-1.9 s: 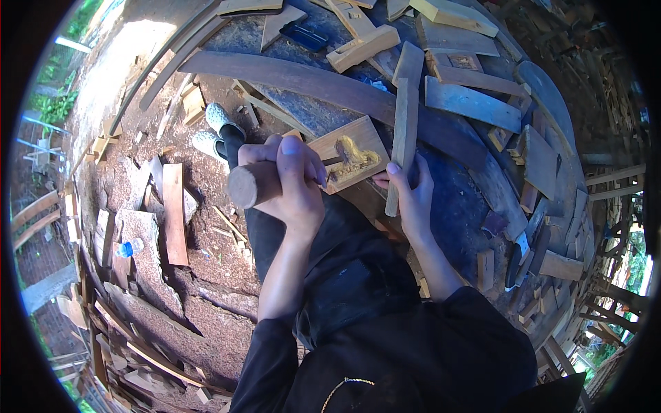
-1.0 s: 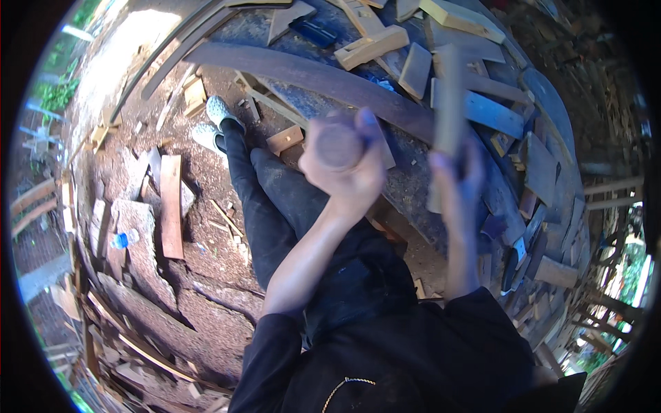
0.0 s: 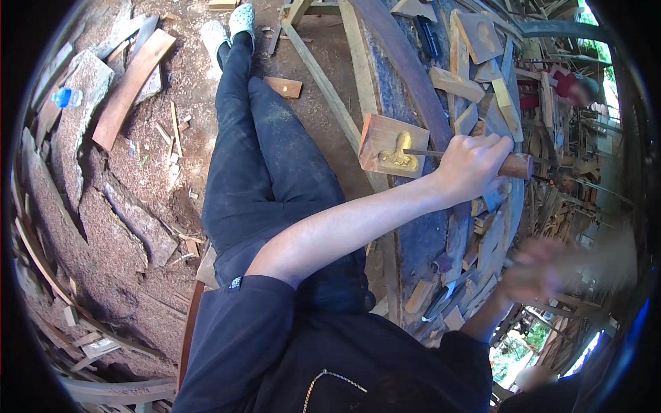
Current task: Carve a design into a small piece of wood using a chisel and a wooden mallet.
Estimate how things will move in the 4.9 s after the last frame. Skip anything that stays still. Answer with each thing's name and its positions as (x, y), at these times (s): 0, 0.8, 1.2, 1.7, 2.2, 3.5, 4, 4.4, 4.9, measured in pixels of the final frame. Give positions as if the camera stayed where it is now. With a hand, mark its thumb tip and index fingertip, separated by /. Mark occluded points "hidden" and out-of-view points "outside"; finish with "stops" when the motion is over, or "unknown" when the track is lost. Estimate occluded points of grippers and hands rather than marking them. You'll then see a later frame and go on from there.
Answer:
wooden-handled chisel: (508, 165) (511, 140) (524, 180) (516, 183) (509, 183) (513, 159) (505, 119) (452, 52) (434, 98)
wooden stick mallet: (578, 271) (530, 198) (547, 234) (529, 218) (528, 214) (583, 260) (516, 229) (462, 208) (437, 192)
left hand: (498, 173)/(497, 153) (498, 143)/(500, 132) (511, 178)/(514, 166) (508, 176)/(508, 169) (507, 175)/(505, 167) (502, 160)/(503, 149) (491, 128)/(493, 114) (477, 67)/(467, 65) (468, 108)/(451, 112)
right hand: (542, 257)/(555, 223) (530, 221)/(532, 208) (534, 240)/(536, 225) (512, 226)/(520, 213) (511, 222)/(522, 207) (548, 240)/(546, 210) (499, 237)/(506, 219) (446, 220)/(452, 207) (419, 209)/(423, 201)

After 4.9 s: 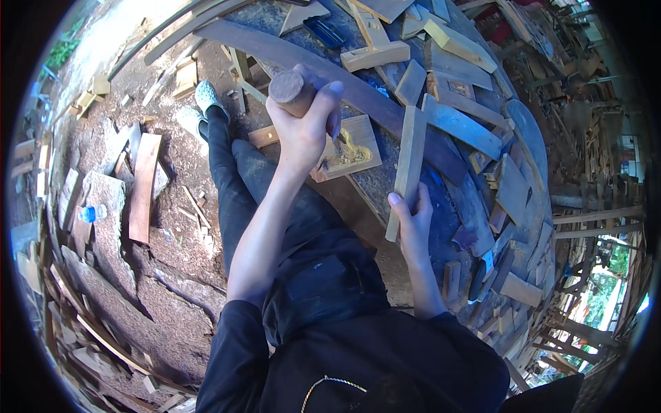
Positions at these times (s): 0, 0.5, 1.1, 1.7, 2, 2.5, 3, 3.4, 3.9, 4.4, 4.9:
wooden-handled chisel: (296, 99) (313, 115) (430, 120) (462, 113) (471, 106) (472, 88) (473, 131) (461, 124) (459, 130) (451, 124) (455, 124)
wooden stick mallet: (408, 170) (399, 168) (558, 155) (508, 145) (523, 142) (569, 186) (526, 166) (514, 159) (513, 156) (583, 179) (506, 140)
left hand: (338, 82)/(324, 98) (354, 100)/(336, 114) (436, 129)/(418, 111) (461, 135)/(446, 112) (464, 119)/(453, 98) (459, 103)/(454, 92) (468, 140)/(457, 118) (462, 136)/(444, 115) (461, 139)/(438, 121) (456, 138)/(433, 111) (460, 141)/(437, 113)
right hand: (392, 195)/(401, 185) (385, 196)/(392, 186) (530, 202)/(547, 140) (519, 197)/(528, 155) (516, 187)/(522, 164) (549, 200)/(548, 171) (511, 187)/(510, 162) (499, 180)/(498, 156) (496, 178)/(497, 155) (560, 202)/(559, 161) (531, 204)/(532, 155)

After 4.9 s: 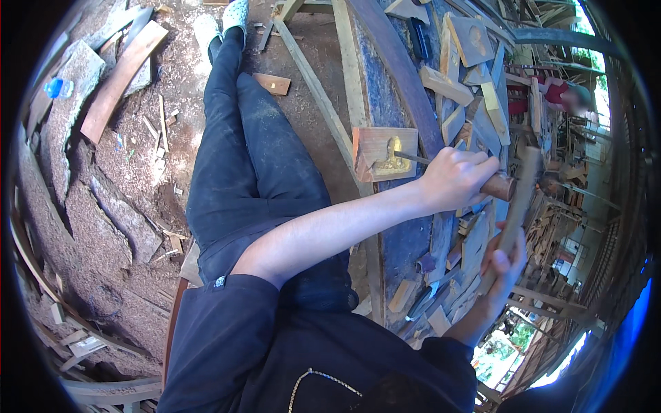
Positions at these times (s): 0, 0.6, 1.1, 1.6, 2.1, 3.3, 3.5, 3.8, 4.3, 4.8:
wooden-handled chisel: (491, 185) (507, 172) (499, 164) (501, 181) (492, 183) (499, 180) (499, 182) (496, 190) (499, 181) (500, 173)
wooden stick mallet: (515, 214) (541, 237) (510, 202) (542, 268) (538, 249) (522, 231) (560, 288) (553, 285) (549, 266) (532, 220)
left hand: (484, 196)/(487, 171) (495, 176)/(497, 161) (491, 165)/(493, 155) (492, 183)/(493, 169) (489, 195)/(492, 173) (492, 191)/(494, 169) (490, 189)/(494, 169) (488, 197)/(492, 176) (487, 186)/(492, 170) (491, 179)/(493, 164)
right hand: (518, 265)/(523, 231) (528, 252)/(525, 223) (508, 230)/(529, 223) (524, 266)/(537, 250) (524, 255)/(528, 233) (519, 267)/(525, 232) (525, 275)/(538, 245) (517, 267)/(519, 241) (512, 264)/(526, 250) (507, 240)/(521, 233)

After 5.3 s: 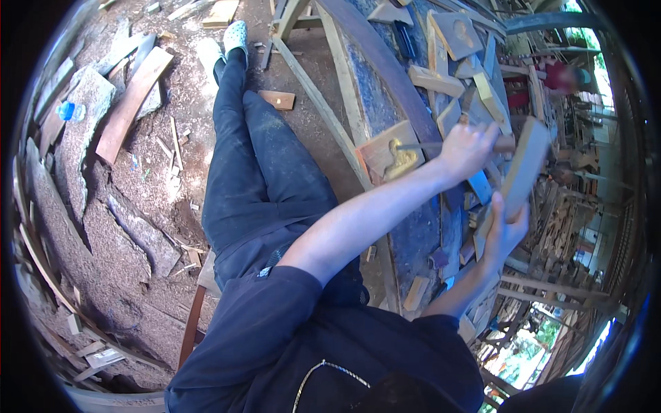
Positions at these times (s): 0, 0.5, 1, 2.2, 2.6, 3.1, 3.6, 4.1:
wooden-handled chisel: (499, 144) (493, 144) (403, 78) (458, 105) (470, 117) (496, 173) (498, 168) (505, 164)
wooden stick mallet: (514, 186) (525, 213) (433, 172) (427, 163) (428, 167) (428, 186) (428, 204) (560, 257)
small carved wood block: (390, 153) (390, 153) (393, 153) (397, 160) (399, 163) (391, 150) (383, 140) (383, 140)
left hand: (490, 153)/(487, 139) (485, 153)/(483, 138) (428, 87)/(423, 82) (484, 119)/(464, 121) (493, 138)/(480, 126) (498, 185)/(491, 165) (499, 183)/(490, 162) (499, 176)/(498, 162)
right hand: (513, 202)/(528, 202) (504, 209)/(509, 207) (417, 189)/(414, 169) (412, 175)/(415, 157) (413, 177)/(415, 158) (423, 183)/(415, 159) (448, 195)/(443, 172) (539, 243)/(552, 225)

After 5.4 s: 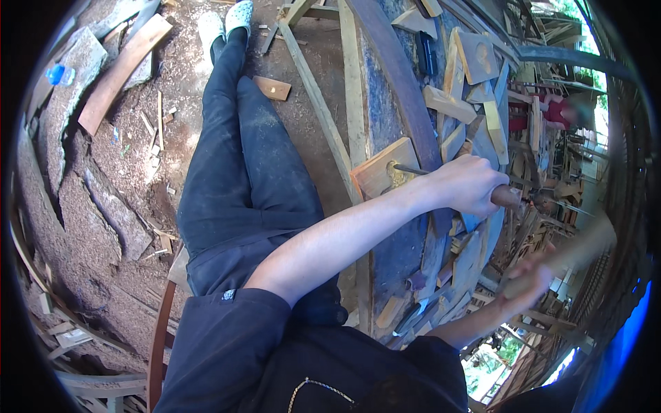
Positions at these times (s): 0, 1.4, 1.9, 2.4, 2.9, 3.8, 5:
wooden-handled chisel: (499, 194) (496, 149) (449, 61) (448, 106) (438, 100) (455, 142) (491, 208)
wooden stick mallet: (563, 257) (551, 236) (422, 207) (427, 211) (417, 197) (400, 199) (543, 292)
small carved wood block: (387, 169) (387, 169) (409, 182) (410, 170) (397, 164) (394, 162) (379, 151)
left hand: (492, 206)/(490, 192) (490, 160)/(490, 149) (476, 78)/(458, 82) (486, 131)/(455, 96) (460, 98)/(434, 84) (475, 147)/(448, 132) (484, 221)/(490, 198)
right hand: (542, 279)/(545, 249) (523, 228)/(535, 228) (404, 222)/(412, 198) (420, 216)/(402, 195) (398, 209)/(398, 185) (383, 216)/(384, 184) (533, 300)/(546, 267)

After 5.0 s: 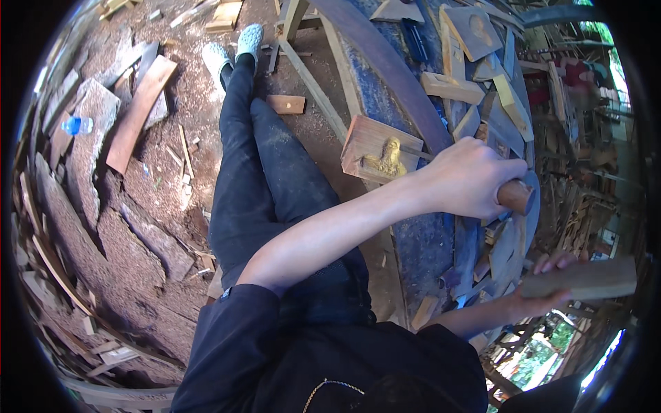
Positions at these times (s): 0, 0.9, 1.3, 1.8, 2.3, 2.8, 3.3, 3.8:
wooden-handled chisel: (508, 193) (519, 185) (515, 174) (514, 193) (506, 209) (517, 204) (522, 177) (525, 180)
wooden stick mallet: (578, 281) (589, 297) (532, 212) (544, 232) (432, 227) (428, 232) (543, 204) (590, 277)
left hand: (502, 209)/(506, 182) (505, 199)/(511, 175) (505, 187)/(508, 165) (503, 204)/(508, 181) (498, 220)/(505, 195) (502, 216)/(511, 189) (512, 191)/(513, 168) (514, 194)/(512, 170)
right hand: (567, 292)/(581, 251) (558, 290)/(571, 241) (530, 246)/(543, 215) (533, 249)/(537, 215) (472, 207)/(450, 174) (470, 200)/(441, 167) (541, 214)/(542, 195) (572, 258)/(575, 213)

